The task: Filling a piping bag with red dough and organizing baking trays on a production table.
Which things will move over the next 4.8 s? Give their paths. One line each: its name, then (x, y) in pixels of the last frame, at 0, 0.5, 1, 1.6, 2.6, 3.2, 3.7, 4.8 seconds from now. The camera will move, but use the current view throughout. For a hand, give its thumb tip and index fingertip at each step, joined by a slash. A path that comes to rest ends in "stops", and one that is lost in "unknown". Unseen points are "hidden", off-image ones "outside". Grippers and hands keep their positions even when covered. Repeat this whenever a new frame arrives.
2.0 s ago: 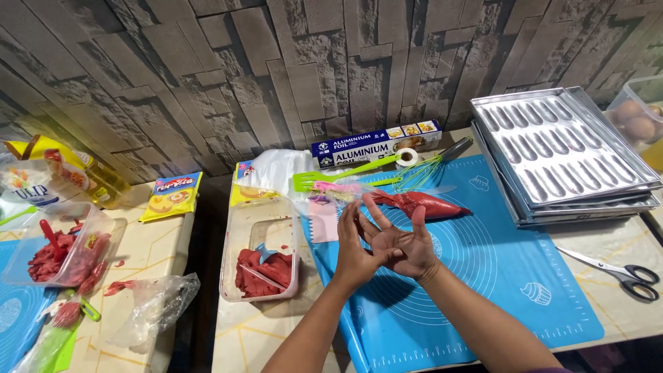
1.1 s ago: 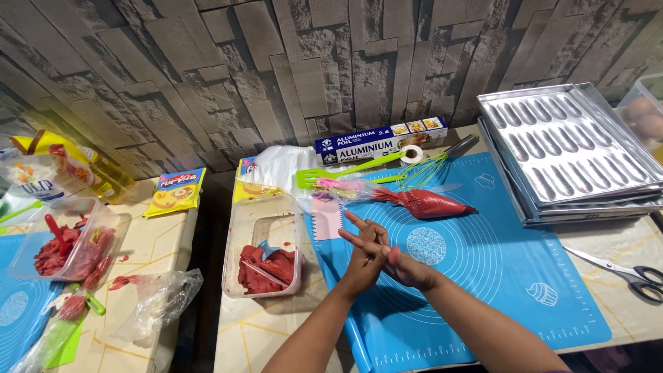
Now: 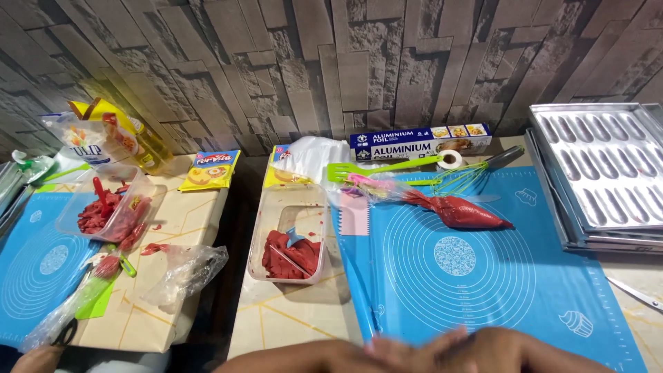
left hand: (417, 339)/(450, 306) (391, 369)/(404, 370) (408, 222)/(412, 210) (408, 222)/(413, 230) (411, 219)/(413, 233) (422, 235)/(425, 238) (382, 215)/(391, 239) (375, 221)/(388, 215)
right hand: outside/(363, 349) outside/(395, 327) (421, 198)/(404, 208) (422, 212)/(397, 199) (405, 213)/(406, 242) (416, 227)/(405, 205) (391, 223)/(385, 235) (373, 233)/(378, 253)

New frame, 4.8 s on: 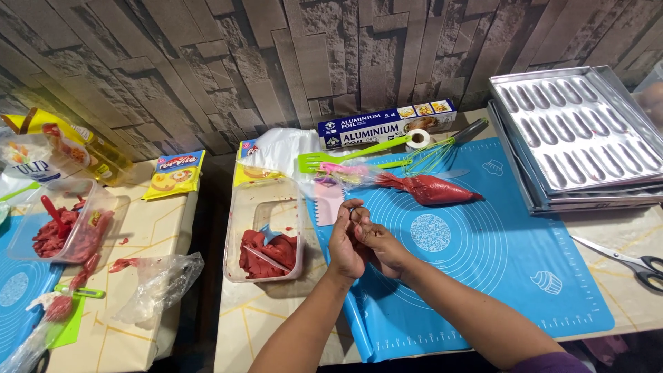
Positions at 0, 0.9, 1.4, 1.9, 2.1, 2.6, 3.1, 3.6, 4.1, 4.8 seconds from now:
clear piping bag with red dough: (423, 189) (423, 189) (423, 189) (423, 189) (423, 189) (423, 189) (423, 189) (423, 189) (413, 185) (415, 230)
left hand: (347, 210)/(360, 202) (378, 215)/(371, 201) (379, 211)/(386, 210) (324, 196)/(334, 192) (339, 205)/(345, 199) (327, 252)/(335, 247) (378, 220)/(387, 217) (347, 220)/(356, 218) (344, 218)/(354, 219) (369, 241)/(376, 235)
right hand: (345, 222)/(353, 241) (368, 206)/(361, 196) (373, 208)/(370, 192) (348, 259)/(346, 243) (333, 298)/(335, 279) (320, 303)/(322, 299) (330, 346)/(328, 326) (366, 298)/(350, 280) (410, 199)/(418, 173) (414, 248)/(405, 220)

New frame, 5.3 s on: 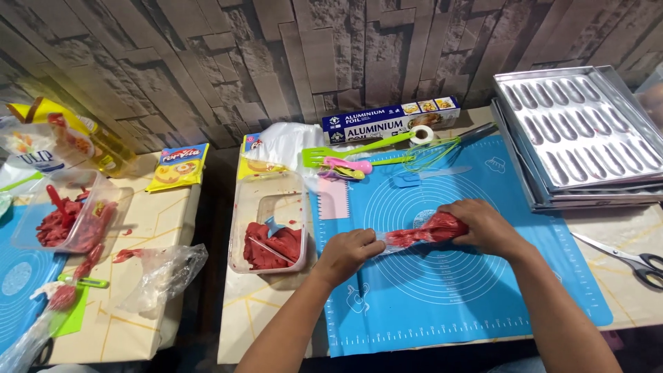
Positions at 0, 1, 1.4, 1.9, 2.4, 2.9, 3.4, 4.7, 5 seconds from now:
clear piping bag with red dough: (427, 231) (381, 213) (383, 219) (391, 222) (389, 223) (394, 228) (390, 225) (395, 231) (397, 233)
left hand: (368, 239)/(379, 250) (403, 271)/(409, 265) (386, 242)/(373, 230) (378, 249)/(364, 232) (388, 238)/(381, 228) (368, 233)/(368, 235) (378, 233)/(378, 224) (374, 250)/(364, 225) (375, 251)/(365, 224)
right hand: (453, 243)/(437, 211) (399, 192)/(374, 186) (394, 260)/(403, 264) (436, 247)/(435, 257) (404, 238)/(398, 231) (420, 238)/(417, 237) (403, 227)/(402, 225) (418, 241)/(417, 217) (427, 253)/(422, 222)

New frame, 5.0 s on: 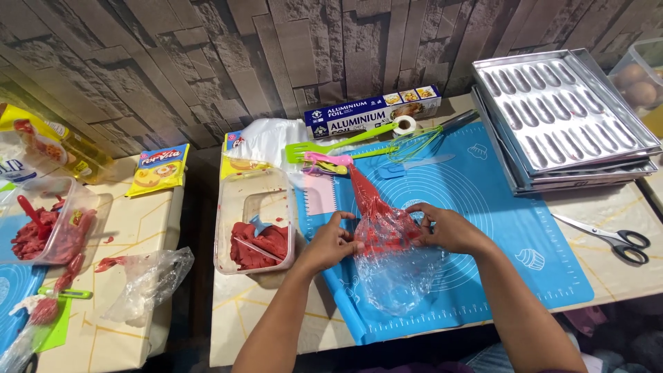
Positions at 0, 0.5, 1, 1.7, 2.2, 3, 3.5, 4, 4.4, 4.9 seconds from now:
clear piping bag with red dough: (382, 224) (381, 220) (382, 221) (381, 211) (382, 201) (387, 201) (372, 219) (380, 199) stops
rounded pink dough scraper: (257, 250) (257, 250) (257, 250) (257, 250) (257, 250) (279, 225) (343, 179) (377, 217) (363, 238) (350, 237)
left hand: (362, 244)/(351, 217) (372, 220)/(362, 189) (362, 234)/(379, 202) (365, 228)/(373, 203) (373, 238)/(367, 206) (371, 233)/(364, 220) (371, 289)/(371, 255) (352, 276)/(364, 267) (366, 289)/(374, 257) (365, 288)/(377, 265)
right hand: (413, 243)/(407, 212) (365, 196)/(373, 168) (371, 205)/(365, 182) (363, 179)/(367, 153) (262, 251)/(266, 232) (279, 213)/(289, 214) (356, 195)/(356, 176) (392, 227)/(388, 210) (379, 241)/(367, 231) (370, 242)/(357, 230)

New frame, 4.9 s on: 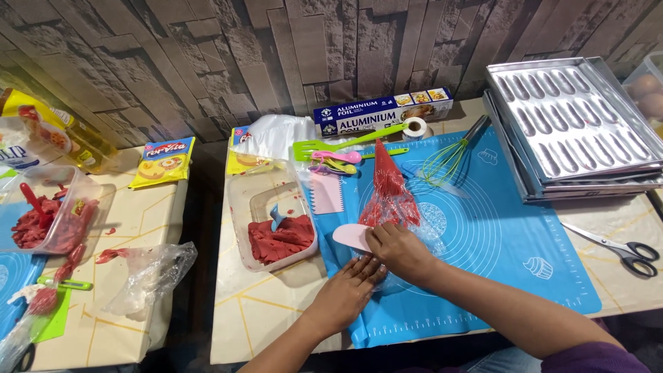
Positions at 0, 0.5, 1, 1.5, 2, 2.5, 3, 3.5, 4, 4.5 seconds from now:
clear piping bag with red dough: (391, 203) (391, 202) (394, 195) (393, 191) (390, 199) (392, 201) (390, 188) (392, 193) (388, 186) (390, 195)
rounded pink dough scraper: (358, 237) (354, 249) (350, 213) (354, 207) (390, 215) (376, 245) (373, 209) (365, 231) (373, 199) (355, 237)
left hand: (373, 291)/(387, 267) (369, 294)/(384, 272) (371, 292)/(387, 269) (372, 289)/(388, 268) (385, 298)/(399, 270) (395, 293)/(404, 273) (398, 290)/(416, 268) (398, 291)/(414, 274) (385, 280)/(389, 257) (364, 275)/(370, 264)
right hand: (379, 244)/(367, 231) (371, 254)/(364, 245) (365, 224)/(359, 215) (368, 217)/(364, 208) (412, 226)/(401, 228) (393, 249)/(386, 242) (391, 219)/(382, 208) (381, 235)/(376, 227) (382, 211)/(377, 201) (370, 240)/(368, 233)

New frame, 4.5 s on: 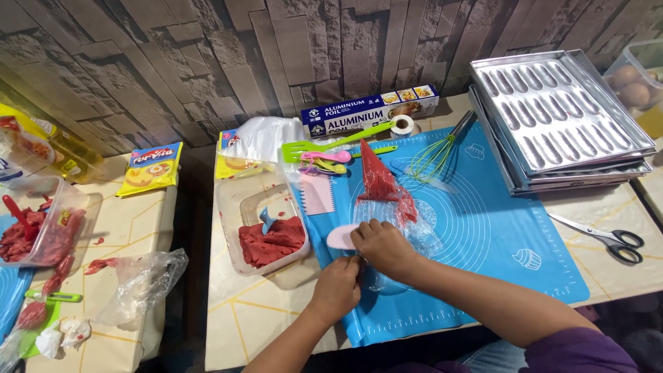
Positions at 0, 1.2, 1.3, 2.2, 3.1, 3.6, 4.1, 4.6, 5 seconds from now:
rounded pink dough scraper: (347, 237) (368, 195) (369, 198) (365, 239) (360, 212) (397, 207) (384, 234) (385, 215) (376, 219)
left hand: (356, 276)/(362, 264) (341, 269)/(349, 260) (337, 270)/(345, 255) (389, 295)/(389, 261) (388, 294)/(395, 259) (415, 282)/(412, 241) (416, 293)/(418, 254) stops
right hand: (362, 240)/(359, 233) (366, 205)/(364, 199) (373, 210)/(371, 200) (384, 242)/(376, 233) (374, 219)/(371, 210) (406, 212)/(394, 205) (402, 233)/(396, 227) (401, 212)/(393, 211) (391, 225)/(388, 217)

